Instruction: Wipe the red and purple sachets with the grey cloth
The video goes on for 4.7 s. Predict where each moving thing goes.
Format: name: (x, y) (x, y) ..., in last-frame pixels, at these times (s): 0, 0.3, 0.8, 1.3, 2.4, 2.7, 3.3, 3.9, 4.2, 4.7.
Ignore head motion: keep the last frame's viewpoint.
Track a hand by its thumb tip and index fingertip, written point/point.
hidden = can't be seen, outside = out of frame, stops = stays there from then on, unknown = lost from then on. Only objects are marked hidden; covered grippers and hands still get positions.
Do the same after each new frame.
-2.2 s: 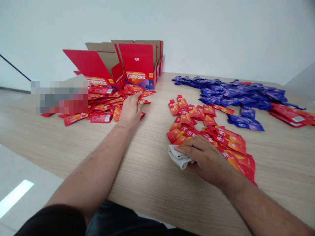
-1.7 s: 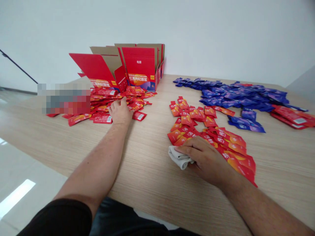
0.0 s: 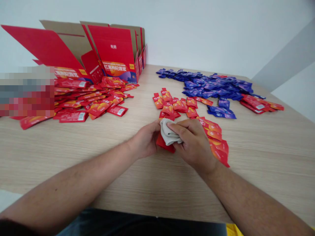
folded grey cloth: (169, 132) (162, 147) (157, 153) (159, 157) (172, 134) (163, 150) (164, 149) (194, 115) (189, 118) (173, 130)
red sachet: (166, 141) (164, 127) (161, 128) (158, 131) (168, 141) (141, 108) (87, 96) hidden hidden hidden
left hand: (167, 129)/(173, 126) (162, 122)/(175, 130) (160, 120)/(173, 125) (157, 119)/(172, 125) (165, 125)/(175, 128) (137, 98)/(145, 99) (104, 102)/(99, 94) (168, 130)/(163, 123) (171, 141)/(168, 123) (170, 131)/(174, 127)
right hand: (173, 135)/(166, 125) (165, 147)/(157, 142) (164, 148)/(156, 143) (162, 153)/(155, 150) (173, 136)/(168, 128) (168, 148)/(159, 143) (169, 147)/(159, 142) (192, 116)/(191, 107) (189, 118)/(185, 110) (178, 133)/(170, 123)

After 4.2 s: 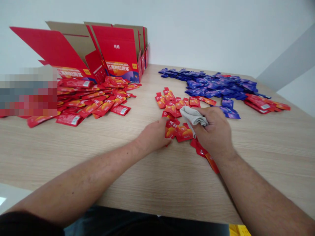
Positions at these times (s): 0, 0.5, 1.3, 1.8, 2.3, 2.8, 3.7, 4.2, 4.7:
folded grey cloth: (192, 117) (176, 129) (171, 134) (175, 130) (166, 142) (185, 122) (172, 133) (168, 139) (165, 146)
red sachet: (171, 129) (170, 136) (170, 133) (172, 134) (173, 124) (172, 135) (171, 139) (170, 136) (170, 128)
left hand: (174, 140)/(171, 122) (174, 131)/(177, 126) (165, 123)/(175, 124) (165, 123)/(175, 125) (166, 125)/(176, 127) (166, 129)/(178, 132) (167, 125)/(175, 127) (164, 125)/(175, 129) (165, 126)/(175, 130)
right hand: (192, 118)/(188, 109) (181, 132)/(173, 122) (175, 137)/(168, 128) (176, 136)/(170, 126) (170, 144)/(163, 136) (188, 125)/(183, 113) (176, 138)/(167, 127) (173, 141)/(165, 133) (170, 146)/(162, 139)

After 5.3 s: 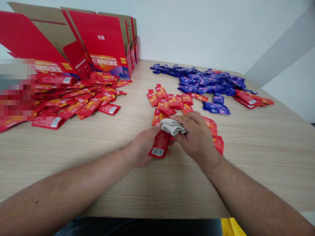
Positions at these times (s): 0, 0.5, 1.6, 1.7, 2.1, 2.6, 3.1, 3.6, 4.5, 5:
folded grey cloth: (172, 127) (151, 153) (158, 141) (154, 149) (157, 151) (157, 152) (156, 153) (156, 151) (158, 148) (166, 133)
red sachet: (160, 142) (153, 129) (159, 125) (154, 126) (117, 93) hidden hidden hidden hidden hidden
red sachet: (157, 119) (157, 119) (157, 119) (157, 119) (157, 119) (157, 119) (157, 119) (160, 117) (144, 130) (150, 128)
left hand: (160, 125)/(170, 129) (148, 117)/(162, 121) (157, 122)/(165, 123) (152, 118)/(160, 118) (112, 83)/(116, 85) (84, 96)/(85, 94) (139, 110)/(141, 104) (162, 135)/(165, 125) (147, 135)/(145, 128) (156, 122)/(161, 121)
right hand: (174, 128)/(169, 118) (156, 154)/(148, 147) (164, 141)/(155, 136) (160, 148)/(151, 145) (162, 150)/(153, 143) (162, 150)/(152, 145) (162, 151)/(152, 146) (161, 151)/(152, 145) (163, 148)/(153, 142) (170, 134)/(164, 124)

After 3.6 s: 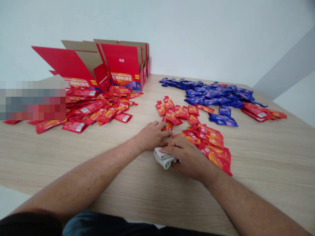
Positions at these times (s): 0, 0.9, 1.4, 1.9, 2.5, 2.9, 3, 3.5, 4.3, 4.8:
folded grey cloth: (164, 158) (165, 155) (174, 141) (159, 165) (161, 162) (172, 142) (162, 153) (177, 135) (184, 138) (162, 160)
red sachet: (168, 127) (154, 138) (159, 136) (162, 137) (166, 138) (165, 149) (165, 137) (165, 148) (165, 142) (165, 139)
left hand: (169, 143)/(172, 134) (155, 142)/(153, 135) (164, 131)/(168, 130) (159, 125)/(173, 134) (163, 127)/(178, 137) (164, 129)/(177, 139) (161, 127)/(175, 135) (164, 129)/(178, 138) (168, 137)/(171, 134) (163, 131)/(170, 134)
right hand: (168, 158)/(160, 152) (170, 155)/(161, 149) (177, 143)/(172, 133) (163, 159)/(156, 156) (165, 158)/(159, 155) (175, 144)/(168, 136) (167, 154)/(160, 147) (179, 137)/(174, 127) (181, 140)/(181, 131) (167, 156)/(160, 154)

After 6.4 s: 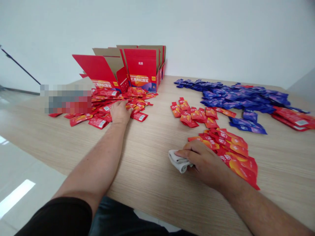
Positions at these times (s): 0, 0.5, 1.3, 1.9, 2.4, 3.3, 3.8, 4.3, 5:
folded grey cloth: (179, 161) (177, 162) (179, 157) (196, 138) (177, 161) (181, 156) (193, 139) (195, 138) (180, 160)
red sachet: (188, 119) (188, 119) (187, 121) (188, 148) (182, 135) (180, 133) (189, 149) (188, 151) hidden
left hand: (132, 108)/(127, 101) (157, 114)/(157, 107) (186, 121)/(183, 120) (183, 148)/(195, 137) (178, 130)/(193, 136) (177, 129)/(187, 133) (187, 137)/(193, 137) (186, 137)/(191, 138) (130, 99)/(131, 97)
right hand: (185, 160)/(176, 154) (184, 162)/(174, 155) (183, 157)/(176, 150) (199, 141)/(196, 132) (184, 156)/(176, 153) (183, 158)/(179, 151) (196, 143)/(190, 135) (196, 141)/(190, 134) (187, 159)/(176, 153)

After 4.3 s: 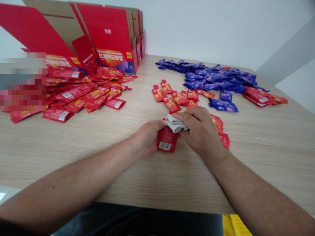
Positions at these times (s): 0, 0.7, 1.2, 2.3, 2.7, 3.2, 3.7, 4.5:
folded grey cloth: (175, 123) (162, 147) (161, 146) (159, 146) (160, 147) (182, 117) (166, 135) (169, 135)
red sachet: (171, 104) (171, 104) (171, 104) (166, 108) (157, 119) (170, 126) (167, 116) (159, 117)
left hand: (168, 123)/(172, 122) (96, 81)/(98, 78) (106, 92)/(105, 86) (168, 115)/(164, 114) (157, 124)/(158, 119) (170, 127)/(180, 117) (161, 112)/(173, 117) (157, 109)/(169, 112)
right hand: (177, 125)/(171, 119) (169, 145)/(157, 140) (167, 146)/(158, 140) (164, 145)/(156, 141) (165, 145)/(156, 141) (184, 120)/(181, 109) (170, 134)/(163, 129) (171, 136)/(167, 127)

